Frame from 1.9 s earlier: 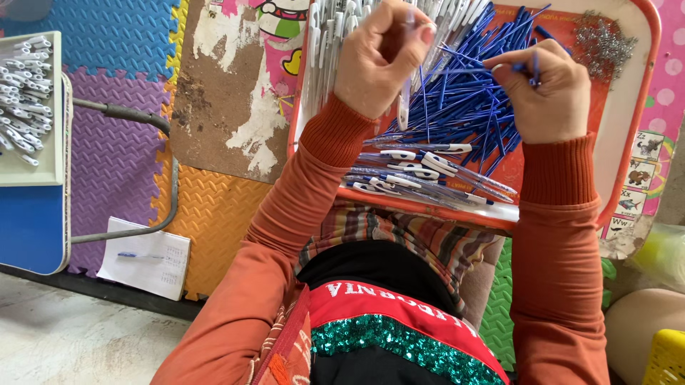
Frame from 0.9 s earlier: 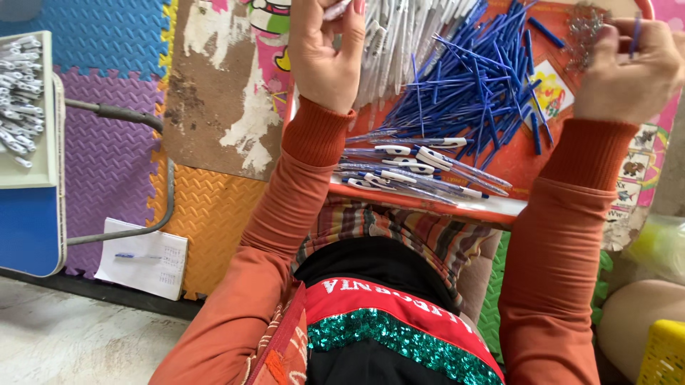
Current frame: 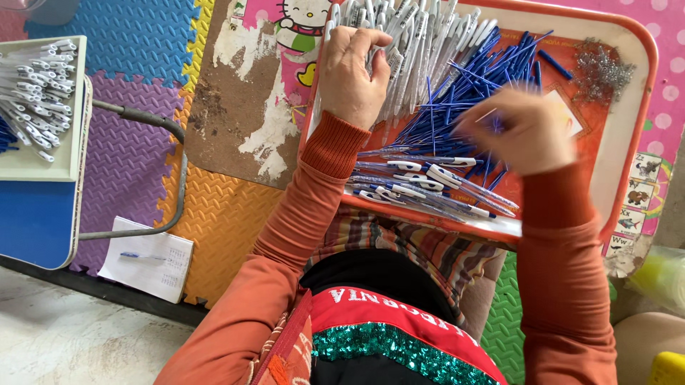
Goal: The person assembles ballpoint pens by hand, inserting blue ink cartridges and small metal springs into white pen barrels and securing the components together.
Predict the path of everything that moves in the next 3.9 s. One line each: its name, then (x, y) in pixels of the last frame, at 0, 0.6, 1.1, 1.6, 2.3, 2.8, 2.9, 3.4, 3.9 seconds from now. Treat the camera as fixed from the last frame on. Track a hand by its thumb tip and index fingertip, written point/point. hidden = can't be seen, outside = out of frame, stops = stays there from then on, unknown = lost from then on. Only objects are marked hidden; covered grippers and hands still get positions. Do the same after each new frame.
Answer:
thin blue rod: (550, 109) (426, 165) hidden hidden hidden (518, 15) (511, 25) (467, 61) hidden
clear pen with white clip: (433, 160) (415, 160) (400, 159) (410, 147) (458, 74) (469, 26) (461, 33) (469, 39) (469, 45)
blue pen plunger: hidden hidden hidden hidden hidden outside outside (512, 3) (508, 5)
left hand: (375, 52)/(385, 43) (382, 51)/(392, 42) (379, 48)/(389, 38) (379, 45)/(388, 35) (446, 83)/(456, 66) (465, 38)/(473, 21) (456, 47)/(461, 28) (457, 61)/(472, 30) (456, 67)/(469, 35)
right hand: (458, 126)/(463, 125) (411, 177)/(419, 166) (433, 157)/(436, 152) (442, 145)/(427, 135) (486, 70)/(492, 49) (519, 21)/(505, 20) (514, 35)/(500, 32) (477, 61)/(472, 53) (476, 62)/(473, 58)

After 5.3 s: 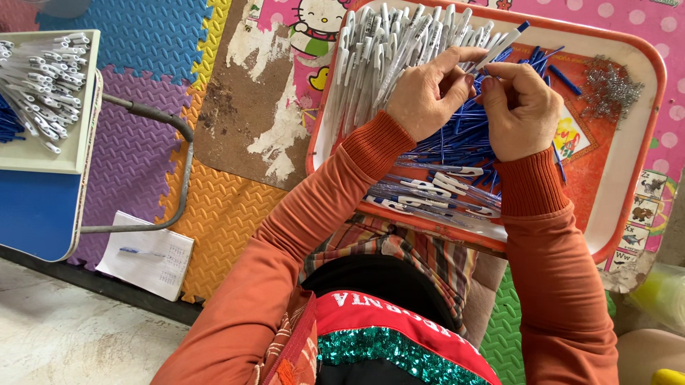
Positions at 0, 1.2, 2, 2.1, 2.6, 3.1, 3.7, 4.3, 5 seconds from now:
thin blue rod: (481, 73) (482, 72) hidden hidden hidden hidden (568, 63) (645, 76) (570, 78)
clear pen with white clip: (484, 60) (483, 62) (480, 66) (480, 66) (489, 64) (491, 66) (497, 75) (494, 83) (486, 88)
blue pen plunger: (523, 27) (523, 27) hidden hidden hidden (529, 26) (543, 58) (614, 51) hidden
left hand: (470, 80)/(485, 52) (470, 83)/(486, 52) (471, 78)/(485, 45) (472, 79)/(486, 46) (473, 81)/(491, 45) (475, 87)/(491, 51) (486, 87)/(496, 75) (481, 89)/(490, 86) (474, 93)/(493, 74)
right hand: (491, 79)/(484, 73) (492, 77)/(485, 73) (501, 71)/(498, 62) (501, 71)/(497, 61) (505, 71)/(500, 66) (508, 73)/(500, 68) (544, 58)/(542, 71) (660, 49)/(646, 57) (534, 68)/(525, 76)

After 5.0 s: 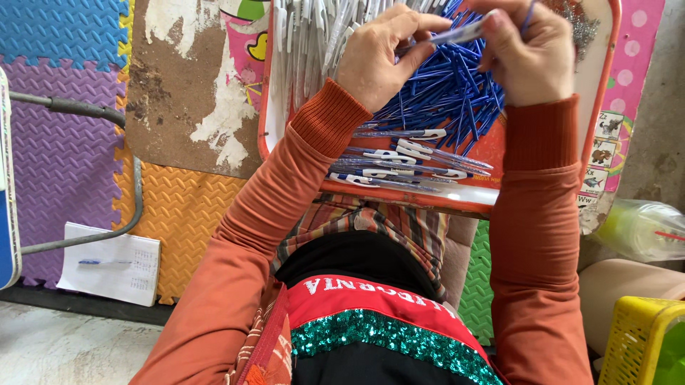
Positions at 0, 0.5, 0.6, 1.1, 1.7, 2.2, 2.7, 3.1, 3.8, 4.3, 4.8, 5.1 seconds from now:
thin blue rod: (528, 17) (506, 26) (511, 28) (551, 23) (522, 36) (486, 50) (632, 27) (570, 22) (541, 29) (531, 26) stops
clear pen with white clip: (441, 38) (425, 18) (423, 12) (380, 29) (404, 62) (404, 71) (398, 44) (308, 15) (308, 18) hidden hidden hidden
blue ink refill: hidden hidden hidden (474, 23) (451, 40) (436, 43) hidden hidden hidden hidden hidden hidden
left hand: (430, 45)/(447, 21) (418, 13)/outside (407, 3)/outside outside/(363, 5) (429, 32)/(426, 33) (433, 37)/(429, 43) (400, 6)/outside (306, 9)/(304, 3) (309, 14)/outside (370, 40)/outside (370, 38)/outside (343, 19)/outside
right hand: (489, 10)/(481, 20) (467, 30)/(457, 35) (467, 36)/(459, 30) (496, 32)/(492, 31) (467, 49)/(469, 38) (436, 51)/(444, 43) (596, 18)/(598, 29) (533, 25)/(539, 27) (514, 30)/(517, 27) (507, 31)/(506, 34) stops

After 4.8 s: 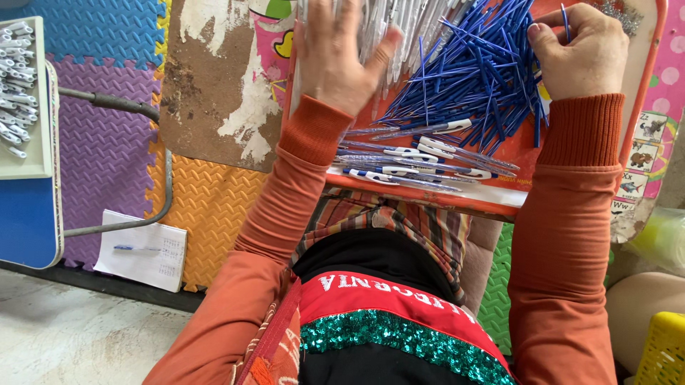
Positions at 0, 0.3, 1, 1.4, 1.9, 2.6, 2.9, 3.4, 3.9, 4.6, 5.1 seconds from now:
clear pen with white clip: (428, 129) (428, 129) (428, 129) (428, 129) (439, 123) (469, 32) (467, 35) (470, 32) (464, 35) (466, 28) (472, 38)
left hand: (393, 35)/outside (366, 16)/outside unknown
right hand: (539, 27)/(538, 29) (537, 26)/(538, 31) (538, 26)/(552, 52) (541, 13)/(578, 50) (527, 6)/(571, 55) (496, 27)/(498, 25) (489, 27)/(493, 32) (492, 26)/(492, 34) (491, 21)/(492, 29) (487, 26)/(486, 25) (533, 9)/(528, 14)

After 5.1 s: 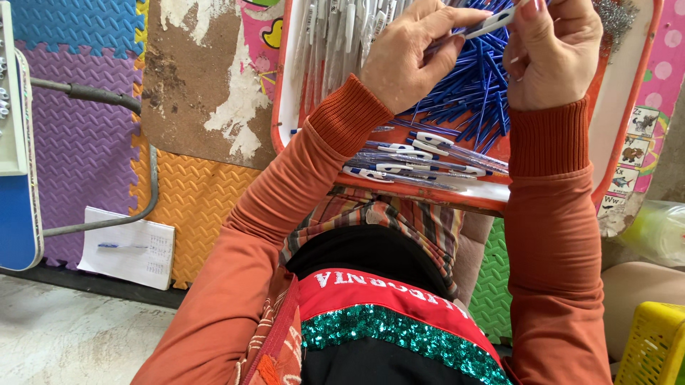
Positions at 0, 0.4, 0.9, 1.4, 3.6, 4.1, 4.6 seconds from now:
blue pen plunger: hidden (542, 6) (554, 15) (564, 23) hidden hidden hidden
right hand: (533, 2)/(528, 7) outside outside/(540, 20) outside/(603, 15) outside/(639, 39) (610, 19)/(629, 45) (586, 1)/(614, 40)

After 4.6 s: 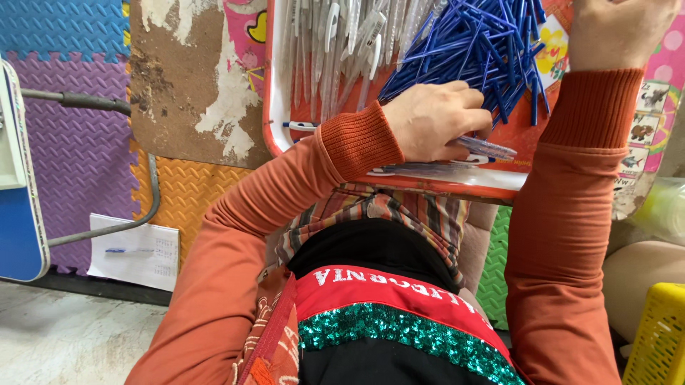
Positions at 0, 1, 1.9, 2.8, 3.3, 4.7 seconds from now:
clear pen with white clip: (467, 141) (433, 34) (460, 10) (458, 6) (473, 9) (451, 3)
left hand: (464, 155)/(476, 130) (437, 2)/outside (453, 27)/outside (450, 28)/(453, 4) (450, 20)/outside (439, 17)/outside
right hand: outside/(619, 8) outside/(511, 6) outside/(487, 8) outside/(481, 5) outside outside

